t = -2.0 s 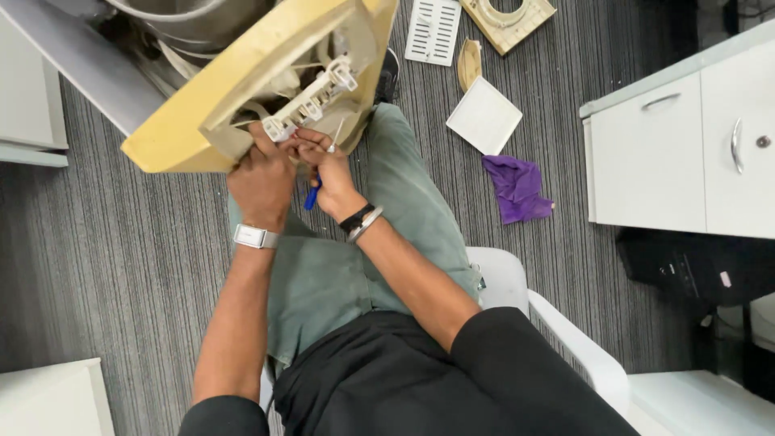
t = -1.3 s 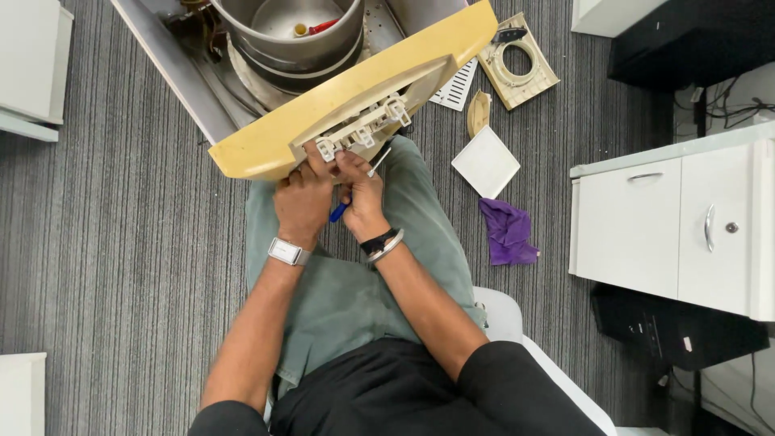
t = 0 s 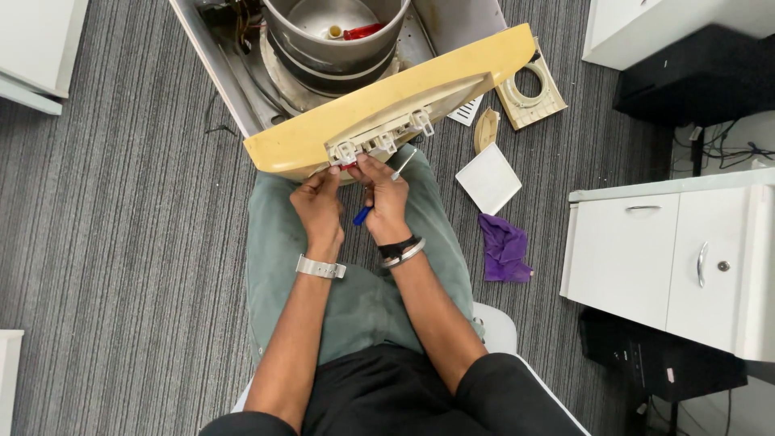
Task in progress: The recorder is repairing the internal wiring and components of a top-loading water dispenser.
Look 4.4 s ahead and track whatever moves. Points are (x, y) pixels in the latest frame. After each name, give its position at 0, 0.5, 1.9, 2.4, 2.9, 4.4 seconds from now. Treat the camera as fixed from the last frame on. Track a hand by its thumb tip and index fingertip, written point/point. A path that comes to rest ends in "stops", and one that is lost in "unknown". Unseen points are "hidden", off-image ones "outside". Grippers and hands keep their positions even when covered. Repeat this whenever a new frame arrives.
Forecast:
left hand: (334, 169)/(340, 171) (336, 162)/(338, 182) (333, 181)/(359, 177) (333, 169)/(358, 168) (332, 172)/(348, 163) (334, 167)/(364, 159)
right hand: (363, 158)/(361, 156) (367, 156)/(363, 154) (376, 167)/(362, 161) (378, 166)/(362, 160) (374, 171)/(362, 163) (367, 186)/(367, 182)

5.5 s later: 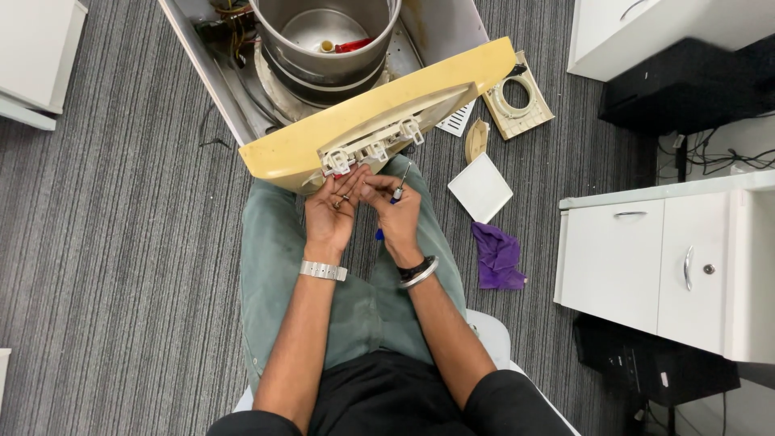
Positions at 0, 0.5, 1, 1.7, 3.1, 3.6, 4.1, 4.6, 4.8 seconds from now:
blue-handled screwdriver: (394, 202) (389, 195) (388, 184) (374, 176) (369, 178) (372, 174) (384, 193) (368, 199) (369, 196)
right hand: (364, 189)/(368, 180) (367, 184)/(366, 173) (361, 173)/(372, 164) (352, 166)/(364, 161) (353, 161)/(358, 164) (351, 161)/(355, 165) (372, 198)/(373, 182) (368, 210)/(366, 196) (368, 206)/(367, 194)

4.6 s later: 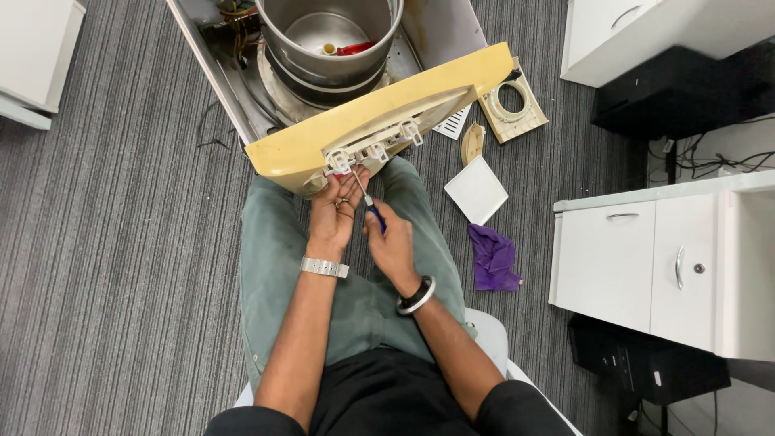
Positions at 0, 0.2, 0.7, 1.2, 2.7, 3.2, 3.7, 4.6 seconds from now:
right hand: (369, 213)/(367, 200) (370, 209)/(368, 197) (367, 208)/(367, 199) (367, 207)/(369, 202) (368, 207)/(376, 206) (368, 205)/(370, 202) (373, 197)/(375, 196) (380, 196)/(370, 210)

